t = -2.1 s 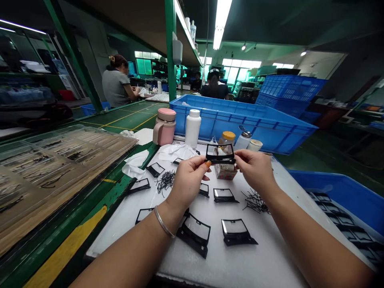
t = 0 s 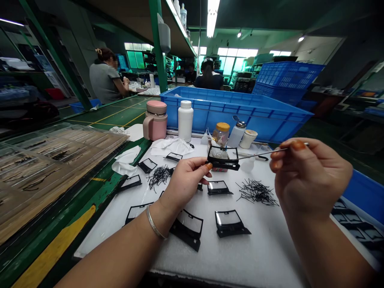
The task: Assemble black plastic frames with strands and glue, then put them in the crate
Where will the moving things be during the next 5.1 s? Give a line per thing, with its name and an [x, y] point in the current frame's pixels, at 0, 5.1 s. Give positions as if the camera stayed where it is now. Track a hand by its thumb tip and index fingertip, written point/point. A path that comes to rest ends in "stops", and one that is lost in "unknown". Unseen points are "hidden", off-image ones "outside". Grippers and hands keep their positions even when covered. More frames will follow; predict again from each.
black plastic frame with clear window: [223, 158] [355, 207]
right hand: [292, 142]/[287, 144] [362, 201]/[365, 202]

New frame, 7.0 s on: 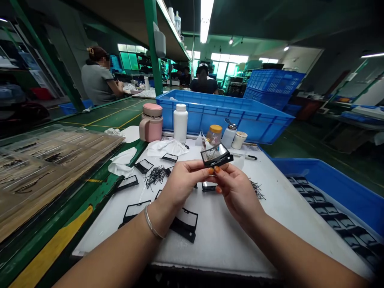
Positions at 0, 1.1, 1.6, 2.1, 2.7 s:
black plastic frame with clear window: [217, 156] [225, 161] [222, 160] stops
white glue squeeze bottle: [239, 162] hidden [269, 162] [260, 170] [260, 171]
left hand: [218, 169]/[223, 163] [216, 170]/[214, 172] [215, 169]/[215, 174] stops

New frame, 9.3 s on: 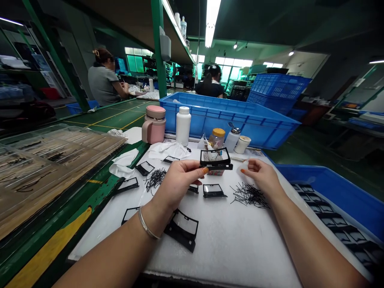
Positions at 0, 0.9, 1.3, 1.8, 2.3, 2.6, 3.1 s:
black plastic frame with clear window: [216, 159] [206, 154] [212, 160] [214, 162] [214, 162] [213, 162] [197, 146]
white glue squeeze bottle: [246, 170] [236, 169] stops
thin metal pick: hidden [237, 152] [244, 154] [233, 158] [241, 157] [250, 153] [232, 147]
left hand: [211, 169]/[211, 174] [203, 163]/[204, 168] [208, 168]/[210, 173] [209, 170]/[213, 172] [210, 170]/[213, 172] [209, 169]/[211, 172] [195, 157]/[195, 160]
right hand: [242, 168]/[246, 162] [250, 144]/[249, 145] [254, 150]/[251, 150] [243, 153]/[241, 153] [251, 152]/[249, 152] [264, 149]/[262, 149] [241, 142]/[239, 143]

